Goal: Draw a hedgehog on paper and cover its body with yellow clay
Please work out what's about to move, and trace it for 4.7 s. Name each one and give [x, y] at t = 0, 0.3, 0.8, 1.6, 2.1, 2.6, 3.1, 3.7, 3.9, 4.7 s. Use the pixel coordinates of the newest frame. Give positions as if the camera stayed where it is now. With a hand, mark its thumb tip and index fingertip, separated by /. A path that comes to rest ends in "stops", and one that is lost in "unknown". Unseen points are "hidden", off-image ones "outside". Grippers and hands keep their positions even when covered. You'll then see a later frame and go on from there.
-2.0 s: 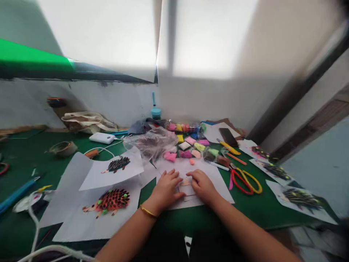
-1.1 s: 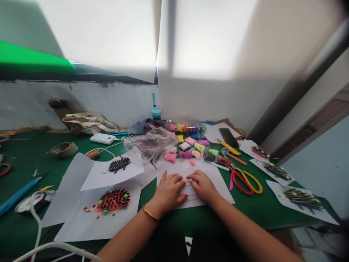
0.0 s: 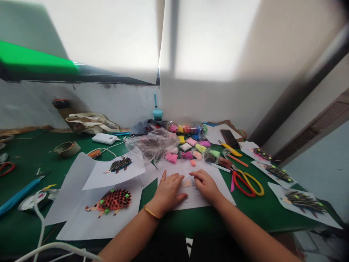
right hand: [196, 179]/[189, 175] [198, 183]/[189, 179] [196, 189]/[186, 186] [191, 192]/[183, 189] [191, 187]/[183, 184] [191, 189]/[183, 186] stops

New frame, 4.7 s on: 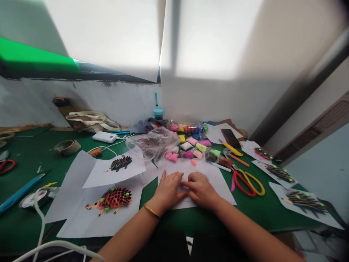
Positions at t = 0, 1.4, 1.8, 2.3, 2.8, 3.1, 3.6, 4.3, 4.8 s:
left hand: [186, 193]/[185, 176] [185, 193]/[186, 186] [184, 190]/[187, 184] [182, 189]/[188, 181] [179, 185]/[183, 177] [181, 189]/[183, 174] [181, 189]/[183, 176] [183, 189]/[188, 182] [186, 193]/[184, 172]
right hand: [191, 190]/[181, 185] [194, 183]/[186, 177] [196, 181]/[188, 175] [196, 181]/[188, 176] [194, 183]/[185, 179] [188, 187]/[183, 183] [193, 183]/[186, 176] [196, 182]/[188, 177] [203, 186]/[195, 168]

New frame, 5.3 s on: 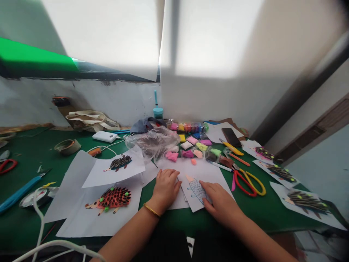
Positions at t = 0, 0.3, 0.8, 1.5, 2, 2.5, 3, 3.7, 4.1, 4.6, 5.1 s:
small paper with blue hedgehog outline: [195, 191] [194, 191] [192, 191] [193, 191] [192, 191] [193, 191] [192, 193] [195, 181] [195, 183] stops
left hand: [179, 182]/[180, 174] [183, 189]/[183, 179] [183, 185]/[187, 180] [192, 192]/[191, 178] [193, 192]/[191, 178] [192, 192]/[191, 177] [192, 192]/[187, 183] [193, 199]/[189, 196] [195, 198]/[193, 182] [193, 197]/[192, 181] [192, 197]/[191, 181]
right hand: [206, 198]/[199, 182] [206, 189]/[198, 176] [201, 181]/[193, 176] [199, 182]/[191, 176] [201, 184]/[193, 180] [200, 185]/[190, 179] [199, 207]/[197, 184] [200, 177]/[190, 167] [206, 185]/[197, 178] [201, 190]/[191, 182] [201, 188]/[192, 177]

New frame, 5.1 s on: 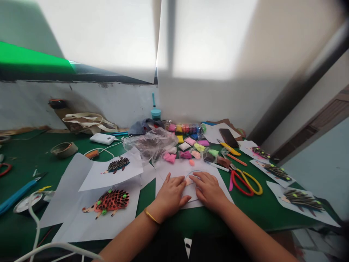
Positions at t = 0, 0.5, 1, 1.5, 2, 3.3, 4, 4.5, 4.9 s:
small paper with blue hedgehog outline: [191, 185] [192, 181] [191, 180] [191, 185] [188, 186] [180, 180] stops
pink clay sculpting tool: [231, 184] [232, 179] [232, 175] [228, 179] [222, 185] [197, 191] [201, 186] [198, 188] [198, 189]
scissors with red and yellow handles: [241, 178] [241, 178] [248, 176] stops
left hand: [190, 198]/[189, 182] [186, 195]/[185, 183] [184, 196]/[184, 187] [177, 193]/[182, 189] [184, 211]/[183, 195] [187, 207]/[183, 193] [187, 208]/[182, 194] stops
right hand: [199, 189]/[190, 178] [220, 182]/[216, 175] [237, 187]/[229, 179] [245, 193]/[233, 182] [227, 188]/[222, 189] [198, 192]/[192, 191] [197, 186]/[194, 185] [195, 189]/[192, 189] [196, 190]/[192, 191]

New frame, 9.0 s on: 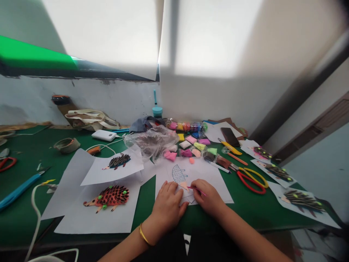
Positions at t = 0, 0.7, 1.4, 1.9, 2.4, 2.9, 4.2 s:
small paper with blue hedgehog outline: [179, 177] [180, 177] [182, 180] [187, 186] [188, 187] [192, 184] [189, 178]
pink clay sculpting tool: [195, 188] [196, 190] [200, 189] [213, 189] [214, 199] [214, 196] [214, 187]
left hand: [185, 202]/[184, 194] [185, 202]/[184, 194] [179, 202]/[181, 197] [177, 201]/[180, 202] [182, 204]/[177, 181] [184, 197]/[182, 175] [183, 198]/[181, 170]
right hand: [196, 189]/[191, 190] [197, 190]/[193, 190] [201, 189]/[192, 180] [211, 185]/[205, 178] [210, 191]/[204, 187] [207, 196]/[205, 185] [208, 185]/[206, 176]

